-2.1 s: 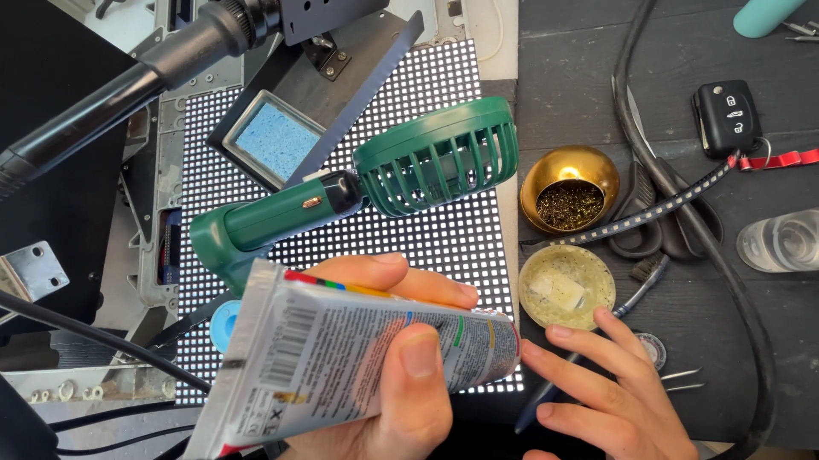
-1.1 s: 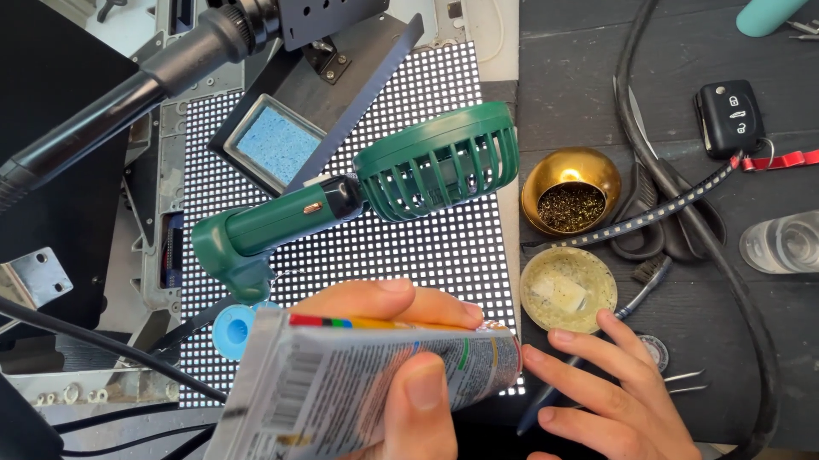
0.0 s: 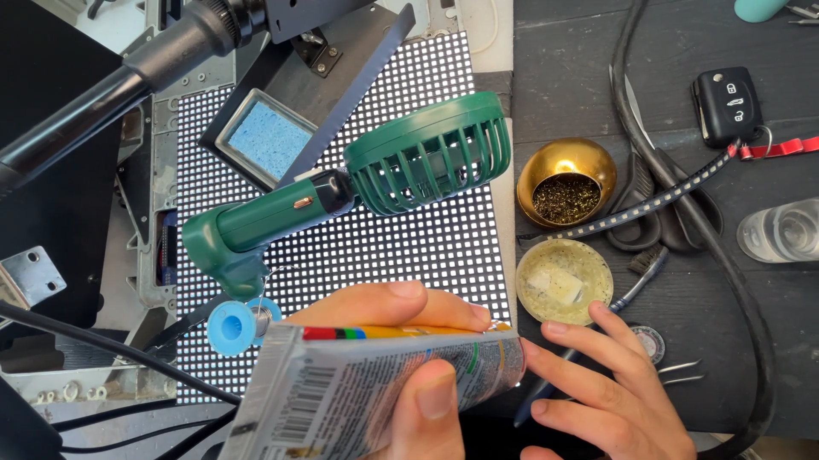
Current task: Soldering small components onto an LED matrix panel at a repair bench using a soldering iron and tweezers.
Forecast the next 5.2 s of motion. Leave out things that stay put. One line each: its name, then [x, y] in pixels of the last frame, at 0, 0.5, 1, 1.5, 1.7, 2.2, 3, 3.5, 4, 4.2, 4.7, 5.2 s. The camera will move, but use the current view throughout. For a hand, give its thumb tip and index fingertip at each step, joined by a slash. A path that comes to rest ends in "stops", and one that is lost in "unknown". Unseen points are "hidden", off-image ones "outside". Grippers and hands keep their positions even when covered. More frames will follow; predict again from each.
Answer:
yellow and silver glue tube: [374, 383] [376, 379] [372, 379] [373, 388] [375, 391] [395, 394] [384, 395] [373, 396] [373, 394] [375, 402] [372, 407] [370, 412]
left hand: [434, 359]/[404, 299] [438, 354]/[406, 295] [427, 357]/[398, 298] [433, 364]/[400, 306] [435, 362]/[402, 305] [453, 369]/[416, 311] [438, 371]/[405, 310] [430, 367]/[397, 310] [431, 372]/[394, 304] [430, 373]/[399, 309] [432, 383]/[401, 316] [429, 378]/[402, 324]

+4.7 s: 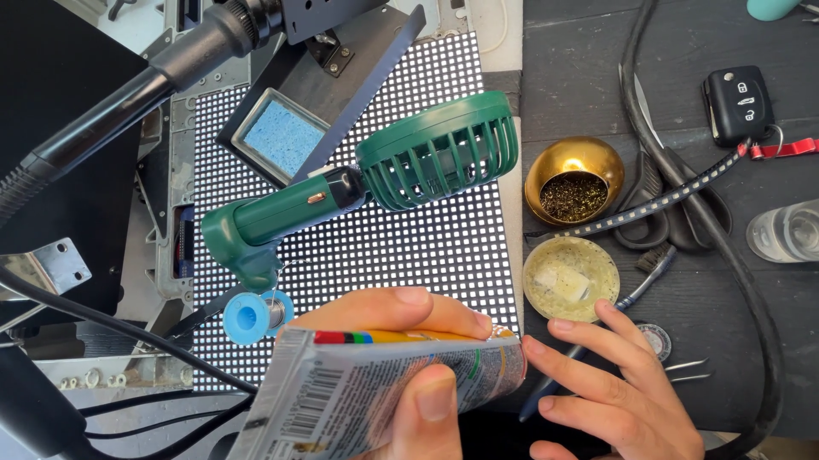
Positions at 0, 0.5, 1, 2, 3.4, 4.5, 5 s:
yellow and silver glue tube: [381, 386] [380, 391] [385, 392] [382, 392] [368, 394] hidden outside
left hand: [438, 364]/[410, 303] [435, 358]/[411, 311] [444, 368]/[418, 316] [442, 365]/[414, 319] [422, 371]/[395, 311] unknown
right hand: [535, 440]/[545, 406] [533, 443]/[544, 407] [535, 444]/[543, 406] [545, 445]/[549, 412] [545, 454]/[549, 412] outside [739, 386]/[648, 390]

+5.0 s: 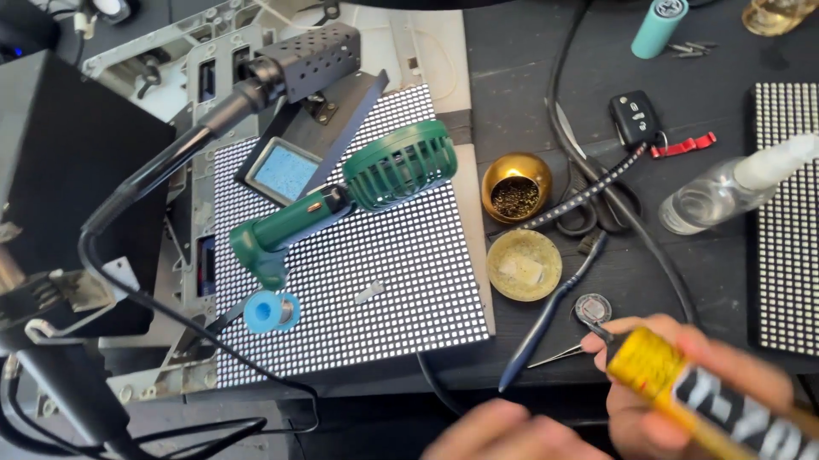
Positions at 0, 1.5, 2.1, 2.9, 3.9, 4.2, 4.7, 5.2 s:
yellow and silver glue tube: [717, 402] [613, 335] [609, 333] stops
left hand: [542, 429]/outside [483, 340]/[444, 317] stops
right hand: [656, 331]/[593, 350] [605, 350]/[597, 303] [600, 345]/[592, 302] [598, 344]/[587, 303] [601, 346]/[586, 303] [602, 347]/[584, 305] [608, 352]/[590, 307] [606, 354]/[589, 308]

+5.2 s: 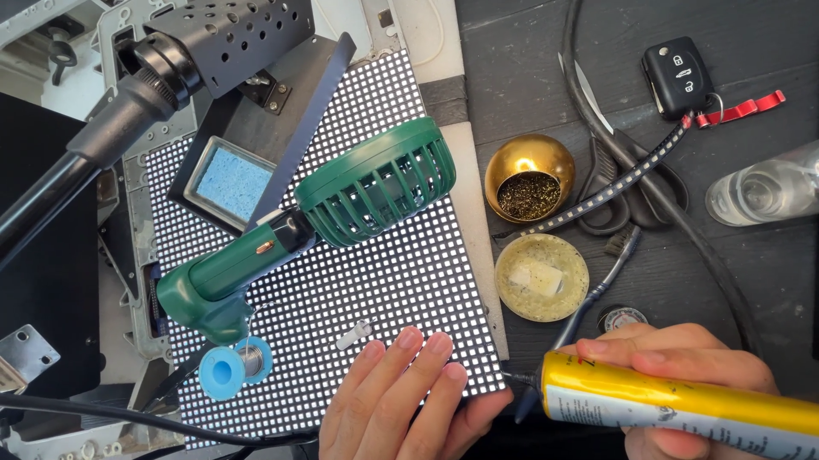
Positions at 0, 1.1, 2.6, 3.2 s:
yellow and silver glue tube: [682, 409] [680, 418] [678, 443] [680, 446]
right hand: [689, 443]/[652, 360] [687, 448]/[660, 367] outside/[653, 394] outside/[648, 395]

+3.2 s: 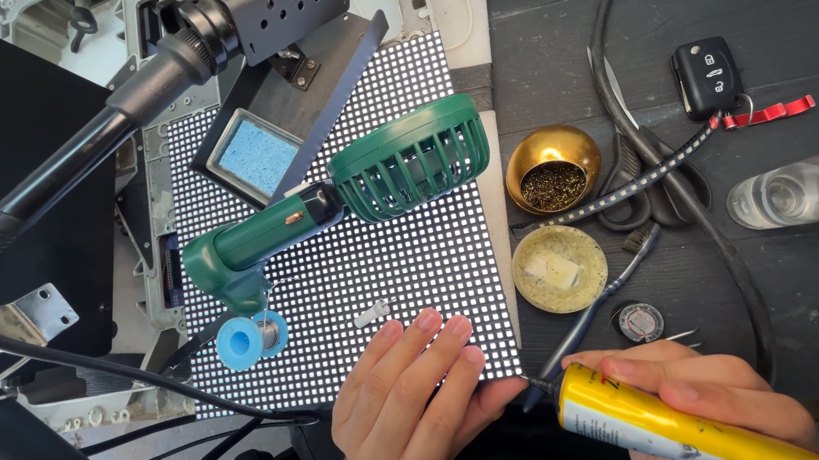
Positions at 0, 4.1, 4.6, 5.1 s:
yellow and silver glue tube: [691, 432] hidden hidden [466, 436]
right hand: outside/[662, 382] [585, 436]/[552, 418] [592, 454]/[561, 447] [608, 452]/[574, 454]

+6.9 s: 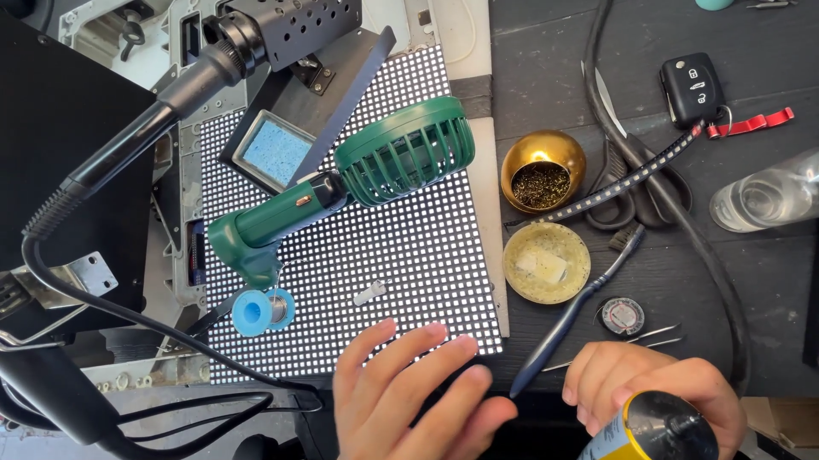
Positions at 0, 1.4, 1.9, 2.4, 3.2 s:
yellow and silver glue tube: [642, 437] [531, 442] [371, 424] [420, 379] [428, 367]
right hand: [673, 432]/[626, 404] [567, 451]/[545, 450] [548, 437]/[537, 391] [548, 425]/[540, 388] [546, 422]/[535, 386]

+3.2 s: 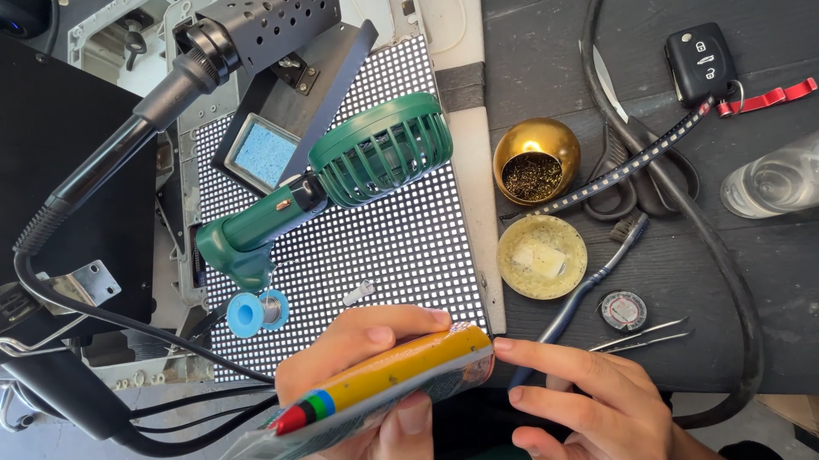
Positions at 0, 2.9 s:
yellow and silver glue tube: [369, 390] outside
left hand: [413, 395]/[379, 331] [303, 404]/[305, 403]
right hand: [523, 433]/[515, 394] outside

